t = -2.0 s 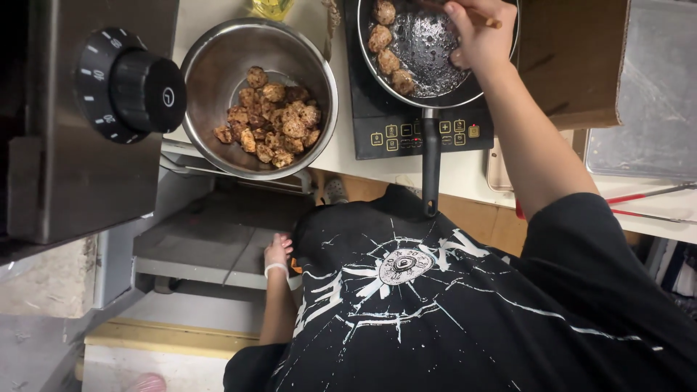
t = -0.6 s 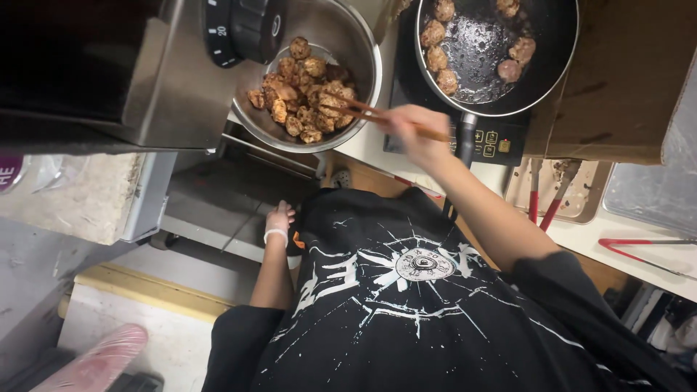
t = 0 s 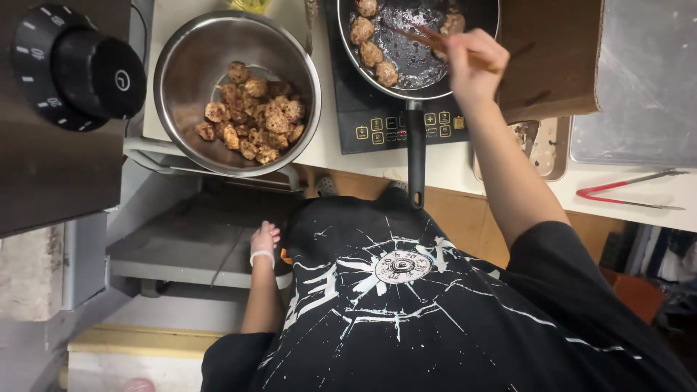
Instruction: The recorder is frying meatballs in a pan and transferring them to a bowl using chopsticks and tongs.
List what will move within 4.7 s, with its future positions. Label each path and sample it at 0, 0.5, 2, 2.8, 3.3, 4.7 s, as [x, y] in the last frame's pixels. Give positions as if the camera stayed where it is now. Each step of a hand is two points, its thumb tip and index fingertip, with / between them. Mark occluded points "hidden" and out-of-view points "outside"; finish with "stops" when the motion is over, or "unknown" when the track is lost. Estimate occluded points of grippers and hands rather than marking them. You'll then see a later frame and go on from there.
wooden chopsticks: [441, 45] [405, 20] [437, 17] [414, 86] [411, 60] [460, 70]
browned meatball: [370, 53] [370, 53] [370, 53] [370, 53] [381, 41] [371, 53]
browned meatball: [362, 30] [362, 30] [367, 13] [369, 18] stops
browned meatball: [367, 7] outside [387, 2] stops
right hand: [458, 35]/[454, 45] [394, 31]/[399, 28] outside/[447, 14] [406, 99]/[411, 92] [425, 64]/[421, 64] [484, 59]/[467, 67]

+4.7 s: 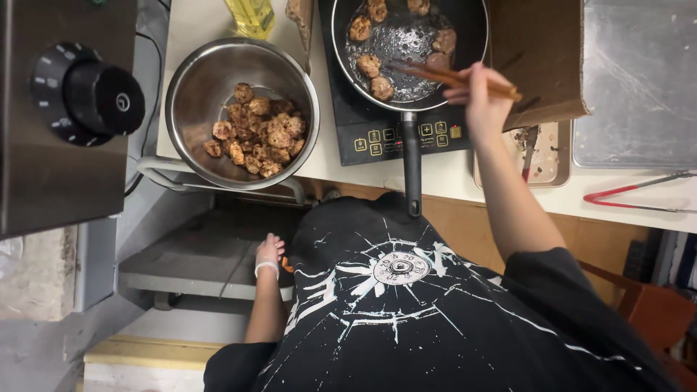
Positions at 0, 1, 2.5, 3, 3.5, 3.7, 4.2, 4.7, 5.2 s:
wooden chopsticks: [455, 79] [440, 114] [498, 115] [502, 81] [490, 77] [497, 81] [473, 70] [512, 43] [499, 91]
pinkish meatball: [444, 41] [444, 41] [444, 41] [444, 41] [454, 41] [453, 43] [460, 27] [457, 37] [470, 34]
pink meatball: [438, 62] [438, 62] [438, 62] [438, 62] [438, 62] [438, 62] [438, 62] [438, 62] [453, 79]
right hand: [478, 68]/[462, 76] [432, 123]/[436, 116] [505, 111]/[500, 114] [515, 62]/[499, 78] [495, 62]/[489, 71] [498, 68]/[495, 75] [458, 85]/[468, 76] [543, 22]/[521, 36] [512, 82]/[502, 88]

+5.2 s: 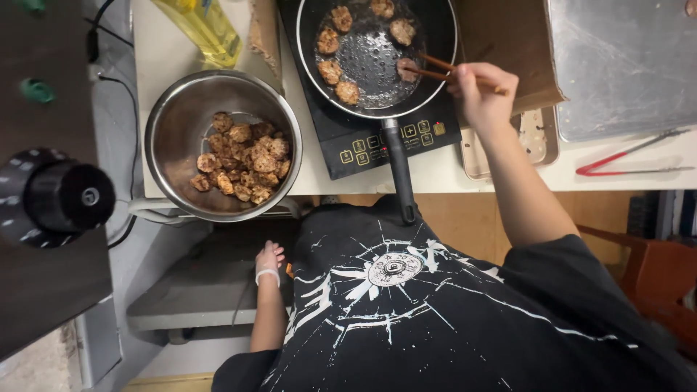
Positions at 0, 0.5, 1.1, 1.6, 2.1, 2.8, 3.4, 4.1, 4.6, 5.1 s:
wooden chopsticks: [455, 76] [445, 97] [440, 92] [441, 92] [457, 65] [458, 42] [467, 69] [418, 86] [425, 35] [424, 27]
pink meatball: [407, 70] [408, 69] [416, 56] [420, 50] [426, 31] [422, 45] [404, 53] [371, 53] [376, 12] [369, 2]
left hand: [269, 240]/[278, 243] [294, 203]/[307, 206] [374, 185]/[380, 186] [368, 188]/[375, 189] [363, 190]/[371, 192] [359, 190]/[367, 191] [353, 192]/[360, 193] stops
right hand: [466, 65]/[458, 72] [439, 98]/[440, 96] [429, 100]/[436, 94] [428, 108]/[437, 100] [444, 80]/[453, 71] [455, 36]/[457, 37] [467, 59]/[461, 63] [412, 95]/[418, 87] [419, 39]/[420, 39] [427, 19]/[425, 21]

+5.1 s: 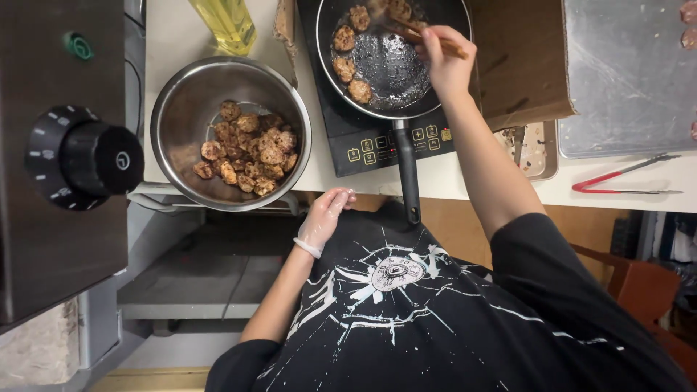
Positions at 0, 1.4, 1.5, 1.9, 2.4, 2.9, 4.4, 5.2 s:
wooden chopsticks: [427, 38] [548, 151] [546, 151] [560, 163] [553, 158] [560, 152] [555, 161] [469, 159]
black frying pan: [393, 46] [386, 38] [384, 37] [388, 56] [395, 67] [403, 64] [403, 60] [395, 60]
left hand: [345, 195]/[353, 196] [390, 173]/[390, 182] [387, 174]/[386, 183] [381, 179]/[377, 186] [386, 181]/[381, 188] [391, 178]/[389, 188] [382, 178]/[399, 183] [348, 212]/[359, 215]
right hand: [431, 31]/[428, 33] [627, 173]/[584, 164] [627, 172]/[582, 163] [644, 180]/[599, 172] [636, 168]/[590, 165] [642, 166]/[595, 164] [629, 173]/[589, 170] [521, 154]/[486, 159]

